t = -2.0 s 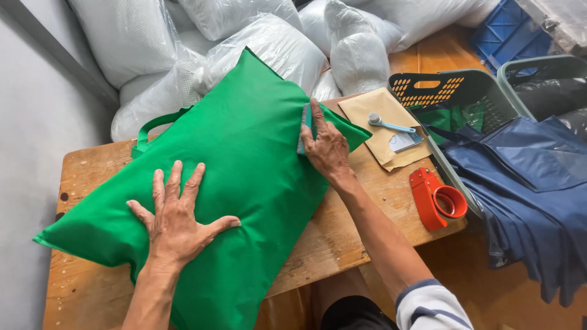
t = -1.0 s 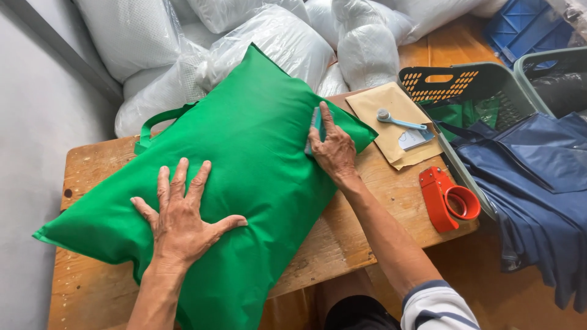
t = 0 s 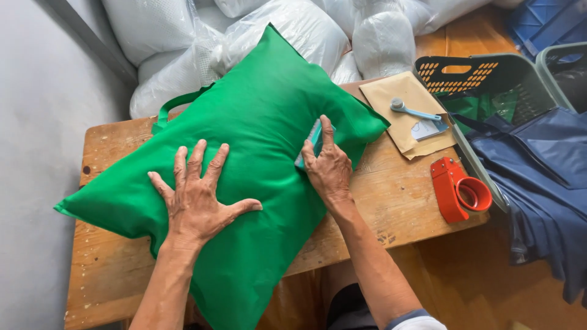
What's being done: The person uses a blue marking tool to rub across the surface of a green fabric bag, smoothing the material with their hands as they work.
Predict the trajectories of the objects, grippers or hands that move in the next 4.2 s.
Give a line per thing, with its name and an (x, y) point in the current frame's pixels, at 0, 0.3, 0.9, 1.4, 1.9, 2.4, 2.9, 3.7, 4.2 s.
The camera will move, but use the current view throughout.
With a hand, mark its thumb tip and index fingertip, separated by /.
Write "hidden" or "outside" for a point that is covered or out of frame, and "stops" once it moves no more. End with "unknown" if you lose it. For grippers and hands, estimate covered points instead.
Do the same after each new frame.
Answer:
stuffed green fabric bag: (243, 167) (244, 166) (243, 168) (245, 168) (243, 166) (236, 167) (236, 168) (243, 136) (244, 141)
teal block-shaped brush tool: (310, 144) (329, 173) (280, 164) (315, 230) (266, 217) (254, 233) (262, 286) (304, 143) (264, 253)
left hand: (260, 207)/(227, 148) (263, 207)/(229, 147) (254, 205)/(223, 147) (255, 203)/(224, 146) (231, 180)/(222, 151) (229, 174)/(221, 147) (230, 181)/(216, 146) (221, 165)/(147, 156) (234, 185)/(198, 136)
right hand: (307, 143)/(324, 116) (328, 169)/(346, 148) (293, 164)/(280, 150) (327, 233)/(310, 218) (274, 222)/(264, 205) (270, 237)/(250, 219) (275, 292)/(256, 275) (301, 157)/(304, 133) (279, 265)/(257, 246)

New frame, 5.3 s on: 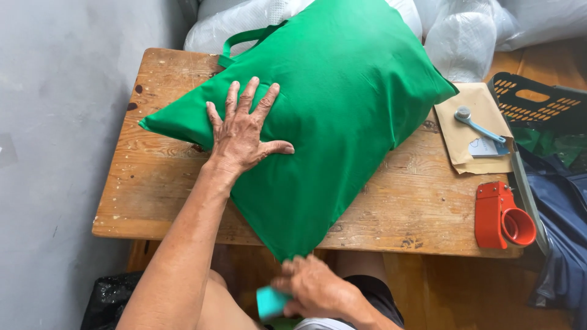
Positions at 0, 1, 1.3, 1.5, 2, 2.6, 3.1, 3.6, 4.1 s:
stuffed green fabric bag: (312, 112) (313, 110) (318, 107) (320, 113) (328, 111) (326, 111) (324, 107) (323, 114) (319, 112)
teal block-shaped brush tool: (273, 301) (333, 234) (358, 172) (385, 136) (347, 174) (335, 255) (283, 218) (268, 183) (234, 250)
left hand: (295, 151)/(277, 85) (285, 121)/(252, 63) (241, 89)/(199, 85) (279, 126)/(232, 129) (335, 146)/(329, 99) (332, 162)/(325, 91) (323, 163)/(316, 97) (319, 167)/(312, 102) (311, 172)/(305, 104)
right hand: (287, 313)/(275, 286) (335, 250)/(331, 219) (360, 172)/(362, 155) (383, 146)/(387, 131) (349, 187)/(354, 163) (344, 268)/(331, 242) (289, 228)/(284, 209) (266, 196)/(271, 172) (239, 262)/(236, 238)

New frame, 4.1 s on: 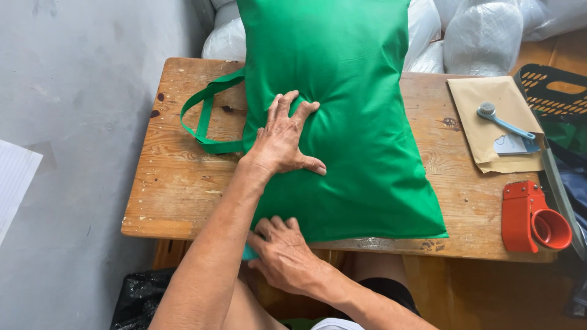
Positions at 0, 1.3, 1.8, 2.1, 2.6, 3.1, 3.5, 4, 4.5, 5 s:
stuffed green fabric bag: (332, 115) (333, 117) (333, 117) (331, 115) (331, 115) (332, 117) (336, 122) (331, 121) (318, 126) (325, 131)
teal block-shaped brush tool: (249, 251) (286, 214) (323, 198) (324, 226) (358, 201) (388, 197) (404, 226) (377, 191) (433, 115) (353, 167)
left hand: (325, 174)/(318, 107) (324, 173)/(317, 107) (326, 173)/(321, 107) (329, 174)/(323, 107) (331, 172)/(327, 105) (331, 171)/(327, 104) (341, 173)/(324, 91) (283, 129)/(261, 146) (393, 237)/(366, 241) (358, 129)/(354, 93)
right hand: (254, 263)/(251, 239) (290, 226)/(287, 205) (330, 209)/(324, 188) (332, 237)/(325, 217) (364, 209)/(358, 194) (397, 209)/(389, 184) (416, 241)/(404, 214) (377, 192)/(380, 174) (431, 130)/(444, 104) (362, 172)/(358, 152)

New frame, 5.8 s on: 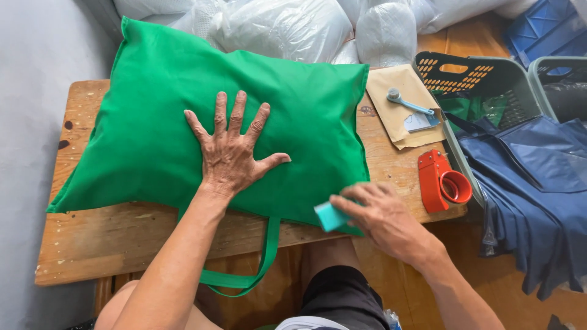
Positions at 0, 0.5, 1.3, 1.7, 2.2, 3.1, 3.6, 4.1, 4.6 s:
teal block-shaped brush tool: (333, 215) (352, 220) (317, 160) (296, 199) (290, 182) (324, 179) (350, 232) (247, 205) (284, 201)
left hand: (291, 159)/(269, 104) (295, 162)/(275, 107) (288, 139)/(265, 91) (281, 136)/(269, 101) (261, 134)/(251, 106) (262, 135)/(253, 106) (259, 133)/(251, 106) (258, 135)/(249, 106) (175, 125)/(103, 117)
right hand: (348, 218)/(332, 200) (365, 221)/(348, 209) (330, 173)/(323, 147) (289, 214)/(295, 191) (302, 187)/(293, 172) (334, 179)/(324, 167) (367, 240)/(352, 221) (255, 213)/(249, 200) (296, 213)/(286, 192)

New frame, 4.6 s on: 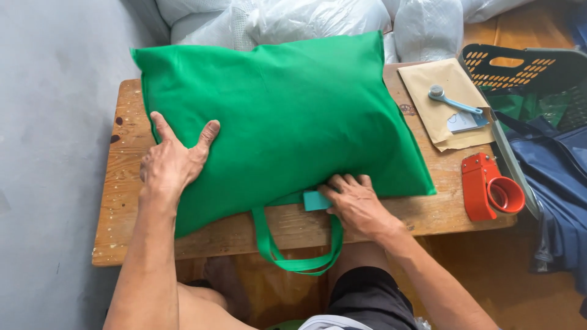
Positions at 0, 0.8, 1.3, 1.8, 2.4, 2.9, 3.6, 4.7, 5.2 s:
teal block-shaped brush tool: (318, 200) (287, 185) (264, 161) (246, 232) (211, 232) hidden hidden (215, 255) (237, 217)
left hand: (218, 122)/(153, 113) (245, 140)/(228, 99) (242, 135)/(230, 102) (238, 130)/(226, 103) (240, 134)/(225, 108) (241, 141)/(226, 110) (221, 151)/(219, 120) (225, 143)/(219, 112) (232, 147)/(214, 111)
right hand: (329, 212)/(320, 191) (291, 197)/(289, 175) (267, 179)/(274, 148) (258, 241)/(246, 223) (223, 237)/(214, 225) (185, 232)/(183, 216) (174, 246)/(172, 233) (228, 261)/(210, 242) (246, 227)/(236, 210)

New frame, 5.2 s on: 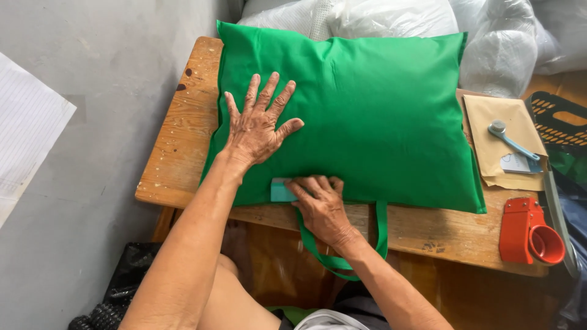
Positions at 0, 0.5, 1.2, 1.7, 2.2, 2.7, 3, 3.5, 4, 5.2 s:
stuffed green fabric bag: (343, 119) (338, 121) (339, 125) (337, 123) (333, 124) (337, 129) (336, 136) (332, 129) (339, 147) (355, 125)
teal block-shaped brush tool: (285, 190) (330, 184) (328, 209) (360, 194) (402, 164) (386, 221) (401, 215) (390, 198) (412, 174) (353, 213)
left hand: (303, 122)/(295, 84) (307, 194)/(289, 188) (305, 216)/(300, 188) (304, 216)/(308, 181) (302, 217)/(307, 181) (302, 217)/(304, 182) (308, 222)/(305, 184) (305, 219)/(301, 186) (369, 250)/(370, 211) (298, 157)/(262, 122)
right hand: (291, 202)/(286, 183) (339, 200)/(335, 174) (337, 221)/(333, 204) (364, 204)/(363, 187) (406, 175)/(409, 154) (394, 236)/(391, 215) (403, 229)/(411, 205) (403, 210)/(397, 190) (410, 178)/(420, 161) (353, 227)/(364, 207)

